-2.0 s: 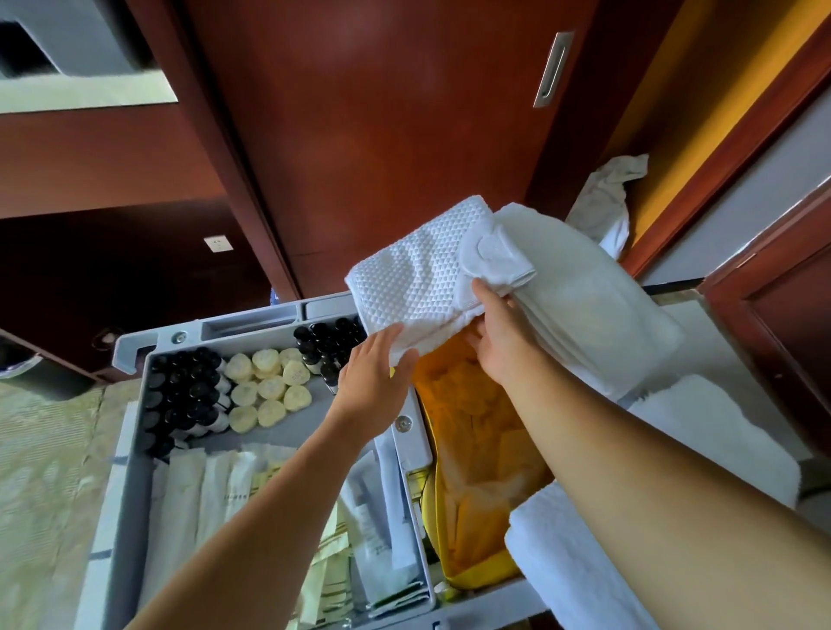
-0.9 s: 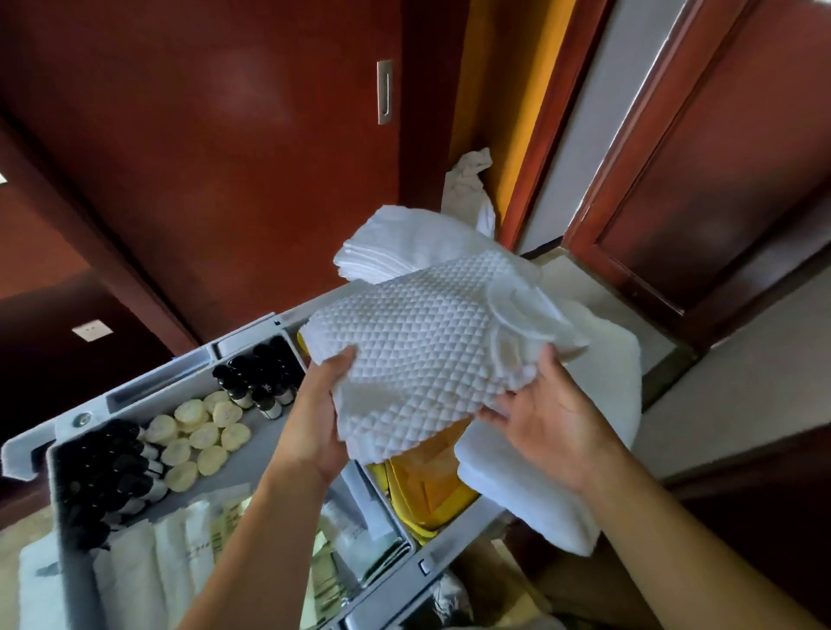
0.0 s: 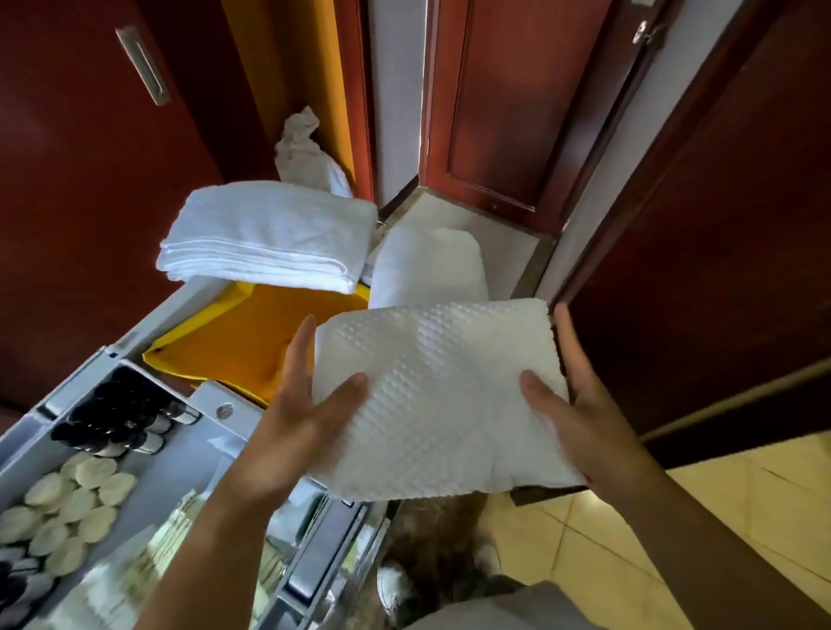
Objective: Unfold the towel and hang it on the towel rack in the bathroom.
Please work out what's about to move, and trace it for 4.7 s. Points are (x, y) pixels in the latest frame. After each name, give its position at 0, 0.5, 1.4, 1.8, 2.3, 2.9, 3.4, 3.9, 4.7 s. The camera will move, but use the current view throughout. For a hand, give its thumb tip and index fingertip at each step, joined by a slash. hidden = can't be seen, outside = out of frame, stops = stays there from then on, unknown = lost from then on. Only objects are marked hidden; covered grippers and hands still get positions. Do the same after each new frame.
white waffle-textured hand towel: (439, 397) (612, 484) outside outside outside outside outside outside outside
left hand: (365, 374)/(311, 309) (515, 432)/(516, 381) outside outside outside outside outside outside outside
right hand: (523, 365)/(570, 297) (710, 464)/(759, 403) outside outside outside outside outside outside outside

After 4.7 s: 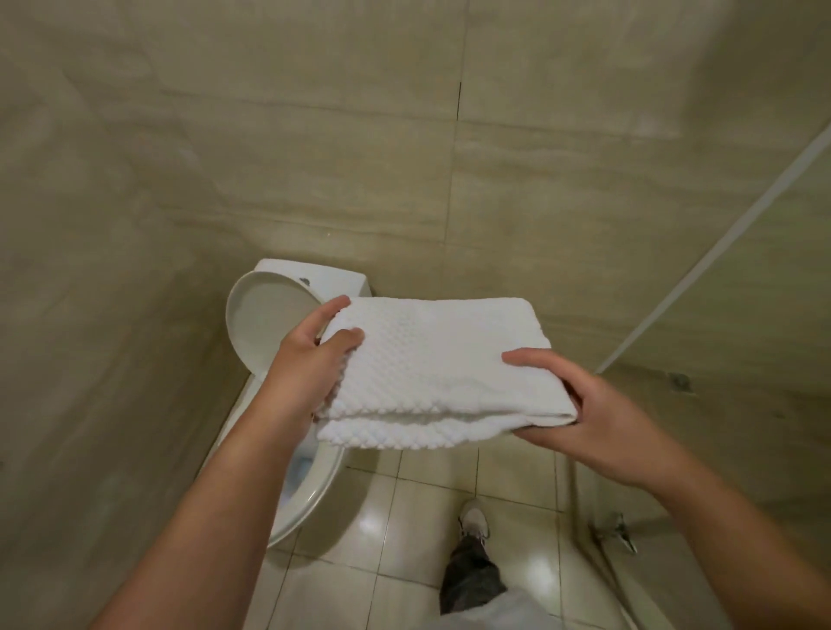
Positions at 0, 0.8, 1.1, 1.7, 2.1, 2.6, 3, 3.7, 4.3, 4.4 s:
white waffle-textured hand towel: (441, 370) (497, 228) (491, 212) (508, 151) (515, 88) outside outside outside outside outside
left hand: (356, 329)/(350, 296) (437, 211)/(437, 196) (413, 226)/(426, 199) (441, 110)/(442, 97) (456, 13)/outside outside outside outside outside outside
right hand: (519, 436)/(506, 366) (549, 154)/(548, 153) (543, 95)/(536, 127) (560, 46)/(548, 71) outside outside outside outside outside outside

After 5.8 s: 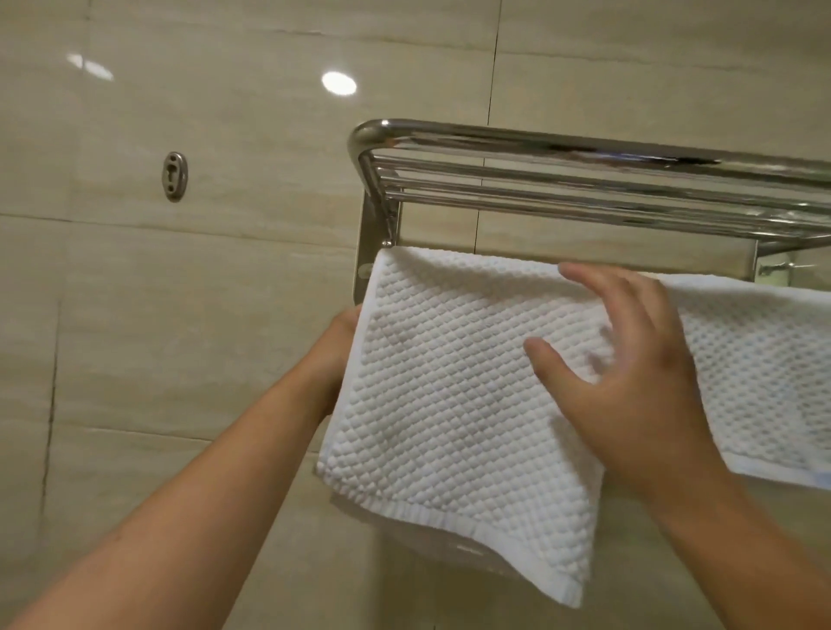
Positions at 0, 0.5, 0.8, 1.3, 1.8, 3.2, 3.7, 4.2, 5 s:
white waffle-textured hand towel: hidden (467, 389) (485, 381) (478, 323) (483, 343) (481, 340) (486, 341) (488, 345) (506, 337)
right hand: (529, 342)/(559, 274) (532, 551)/(581, 484) (624, 494)/(666, 405) (587, 334)/(633, 265) (572, 432)/(620, 382) (553, 420)/(529, 422) (562, 401)/(558, 403) (601, 410)/(562, 407) (371, 559)/(388, 515)

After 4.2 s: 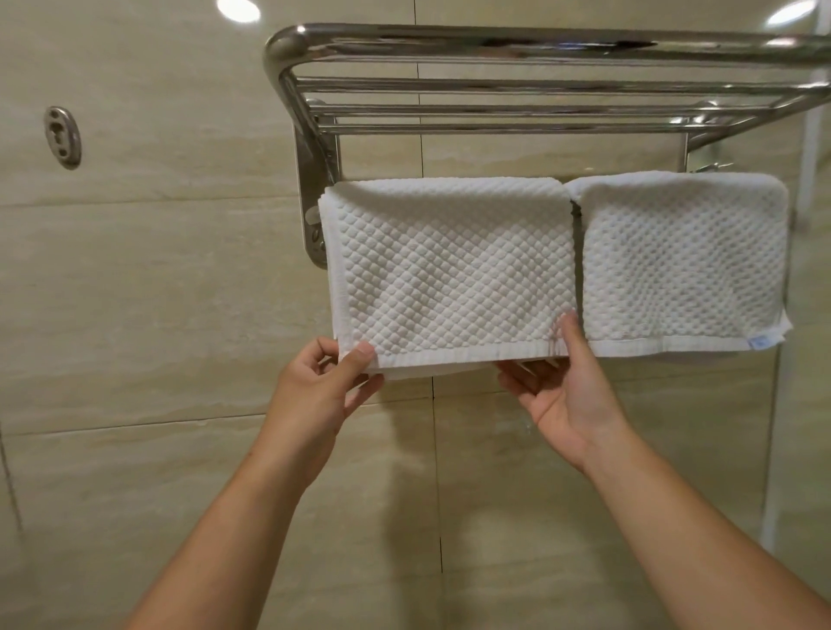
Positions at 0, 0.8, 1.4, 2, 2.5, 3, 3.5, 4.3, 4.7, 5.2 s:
white waffle-textured hand towel: (451, 273) (466, 262) (466, 262) hidden hidden hidden hidden hidden hidden hidden
left hand: (368, 348)/(360, 356) (310, 470)/(299, 443) outside unknown
right hand: (562, 314)/(527, 319) (371, 488)/(380, 449) outside unknown

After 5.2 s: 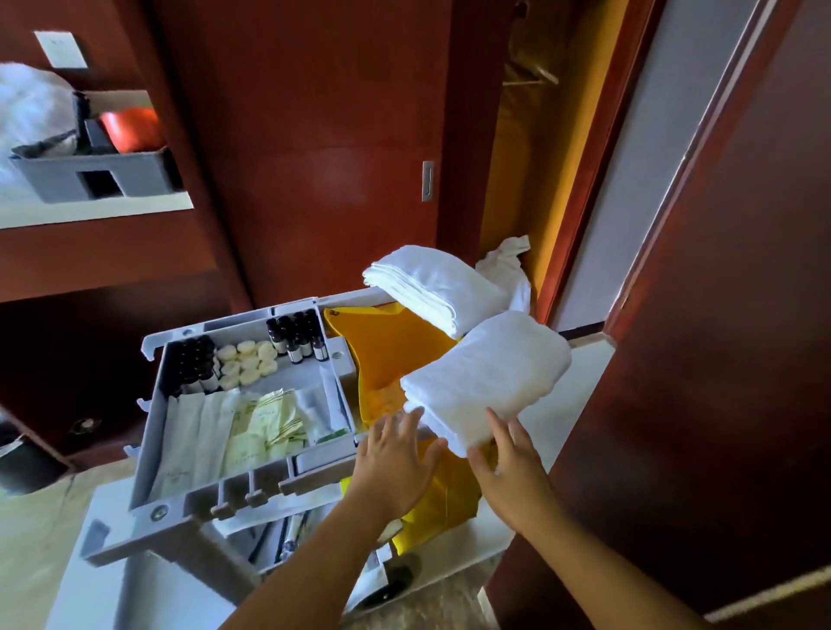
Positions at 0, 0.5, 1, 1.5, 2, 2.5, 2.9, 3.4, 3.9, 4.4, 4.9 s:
folded plain white bath towel: (487, 377) (486, 374) (474, 373) (468, 373) (442, 379) (406, 413) (392, 411) (403, 409) (471, 485) outside hidden
left hand: (442, 434)/(420, 403) (427, 383)/(398, 378) (416, 358)/(397, 370) (423, 353)/(413, 374) (384, 362)/(391, 356) (334, 374)/(342, 376) (318, 375)/(323, 374) (326, 356)/(325, 337) (406, 392)/(420, 368) (534, 572)/(570, 549) outside
right hand: (467, 444)/(489, 405) (479, 403)/(498, 411) (468, 390)/(480, 403) (454, 396)/(463, 402) (543, 405)/(538, 428) (528, 401)/(498, 417) (471, 386)/(476, 403) (505, 413)/(550, 388) (572, 560)/(621, 532) outside unknown

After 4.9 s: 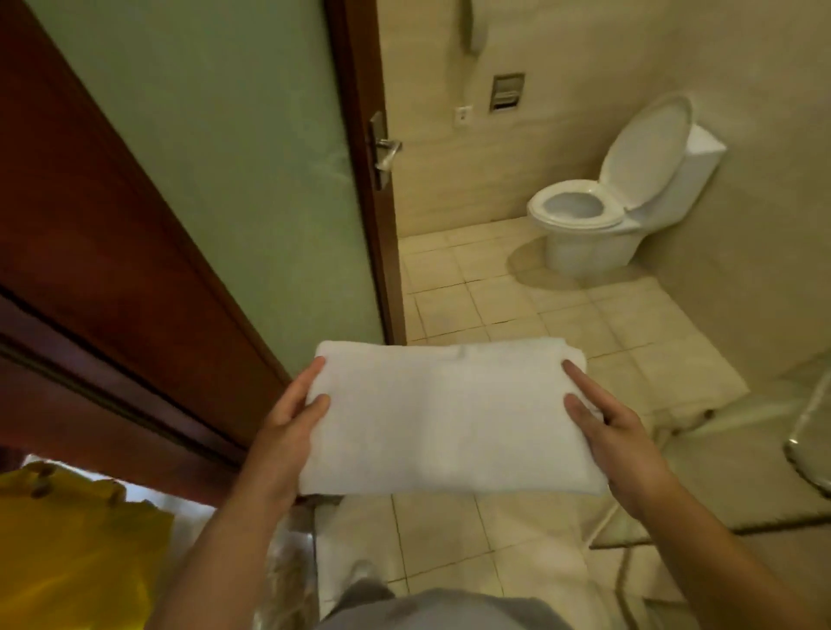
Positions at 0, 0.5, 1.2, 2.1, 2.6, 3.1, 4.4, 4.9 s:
folded plain white bath towel: (449, 416) (508, 300) (571, 210) outside outside outside outside outside
left hand: (326, 394)/(326, 358) (425, 259)/(426, 238) (515, 168)/(521, 152) outside outside outside outside outside
right hand: (569, 392)/(567, 359) (612, 304)/(617, 279) (664, 228)/(676, 211) outside outside outside unknown

